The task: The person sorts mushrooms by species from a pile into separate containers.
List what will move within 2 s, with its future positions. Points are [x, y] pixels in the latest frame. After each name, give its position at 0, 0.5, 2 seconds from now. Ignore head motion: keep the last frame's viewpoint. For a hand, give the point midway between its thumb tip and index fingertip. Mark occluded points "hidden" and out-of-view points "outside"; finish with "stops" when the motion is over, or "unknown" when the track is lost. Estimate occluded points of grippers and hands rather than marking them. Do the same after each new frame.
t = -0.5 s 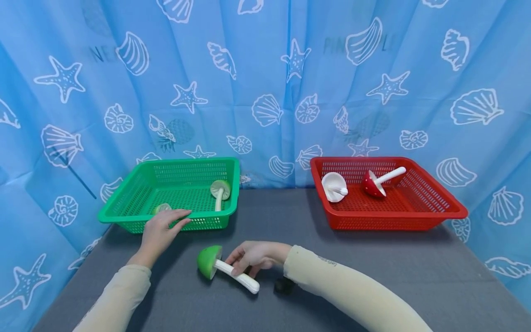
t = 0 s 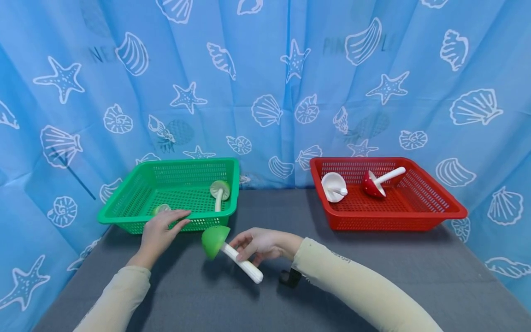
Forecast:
green-capped mushroom with white stem: [230, 251] [231, 228] [211, 186]
right hand: [237, 256] [237, 233] [215, 188]

